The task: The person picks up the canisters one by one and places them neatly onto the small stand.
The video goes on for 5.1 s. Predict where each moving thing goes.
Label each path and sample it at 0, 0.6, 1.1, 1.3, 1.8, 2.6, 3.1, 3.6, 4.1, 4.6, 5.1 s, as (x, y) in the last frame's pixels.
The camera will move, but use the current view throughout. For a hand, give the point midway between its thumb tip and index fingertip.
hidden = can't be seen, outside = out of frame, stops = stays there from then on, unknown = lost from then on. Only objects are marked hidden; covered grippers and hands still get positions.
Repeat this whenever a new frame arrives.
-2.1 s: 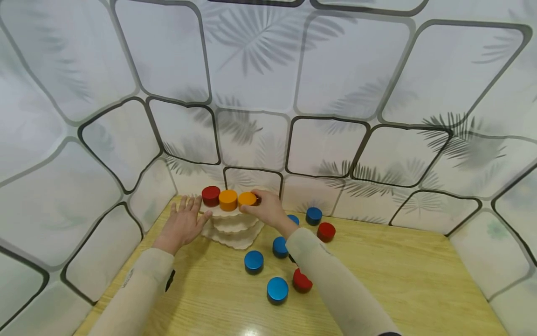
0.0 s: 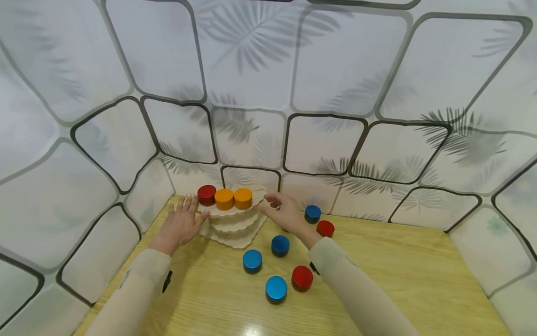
red round canister: (302, 278) (302, 278) (302, 278) (302, 278) (302, 278) (302, 277) (302, 277) (302, 277) (301, 274) (300, 255) (291, 235)
right hand: (262, 203) (279, 225) (291, 240) (294, 246) (297, 265) (298, 274) (299, 275) (299, 275) (299, 272) (298, 252) (288, 234)

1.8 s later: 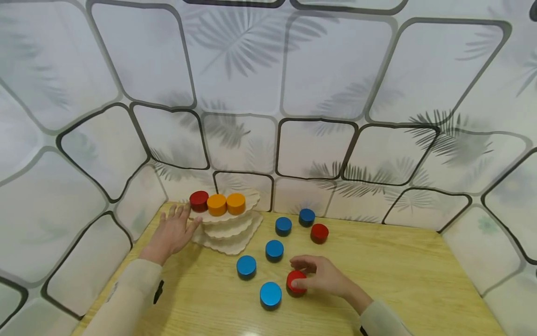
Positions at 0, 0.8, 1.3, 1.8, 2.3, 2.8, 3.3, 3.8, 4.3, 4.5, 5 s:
red round canister: (296, 283) (297, 282) (296, 282) (297, 281) (296, 278) (294, 259) (285, 239) (274, 219) (267, 209) (265, 203) (258, 198)
right hand: (291, 269) (292, 279) (293, 280) (293, 280) (293, 276) (292, 257) (282, 238) (271, 218) (265, 207) (263, 202) (255, 198)

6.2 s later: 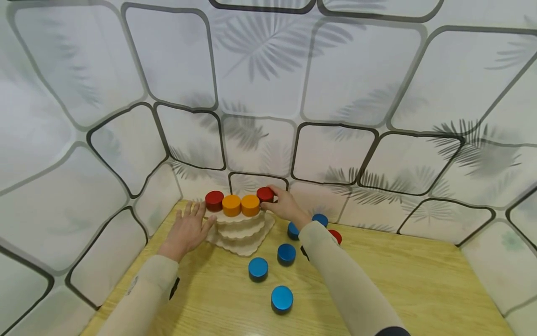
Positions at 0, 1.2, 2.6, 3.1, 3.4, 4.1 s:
right hand: (263, 196) (278, 204) (287, 250) (287, 251) (286, 252) (282, 248)

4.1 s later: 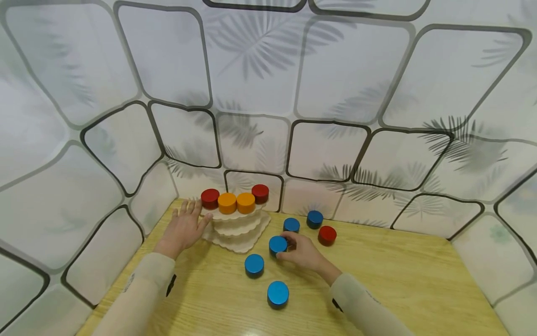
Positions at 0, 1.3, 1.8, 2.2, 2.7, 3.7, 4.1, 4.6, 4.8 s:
blue round canister: (278, 245) (244, 234) (238, 232) (236, 231) (235, 230) (229, 227) (228, 226) (225, 226) (223, 225)
right hand: (278, 245) (242, 234) (236, 232) (234, 229) (234, 227) (234, 227) (233, 227) (229, 230) (229, 230)

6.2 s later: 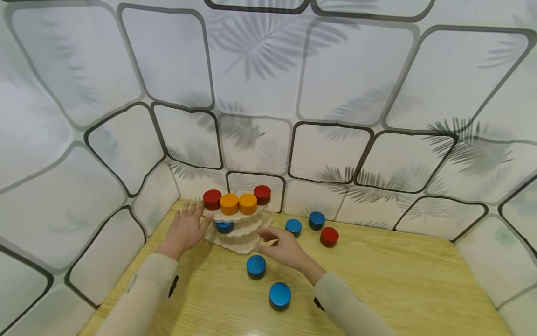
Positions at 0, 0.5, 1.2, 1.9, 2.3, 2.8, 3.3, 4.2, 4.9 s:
blue round canister: (256, 266) (256, 266) (256, 266) (256, 267) (256, 267) (255, 268) (258, 261) (250, 234) (247, 230)
right hand: (256, 239) (266, 251) (261, 261) (259, 264) (258, 266) (257, 266) (259, 260) (249, 235) (246, 230)

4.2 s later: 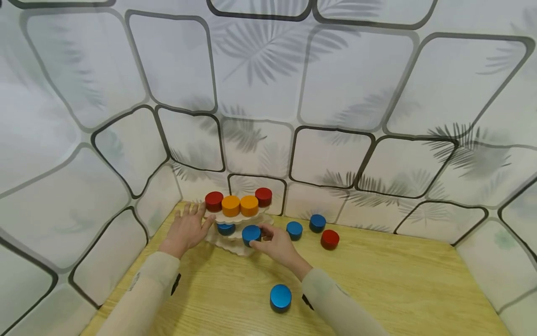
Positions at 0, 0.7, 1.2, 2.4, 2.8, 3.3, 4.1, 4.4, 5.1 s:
blue round canister: (251, 235) (249, 231) (246, 231) (244, 227) stops
right hand: (251, 236) (248, 231) (246, 230) (246, 226) (247, 227) (257, 238) (272, 273) (271, 284) (272, 288)

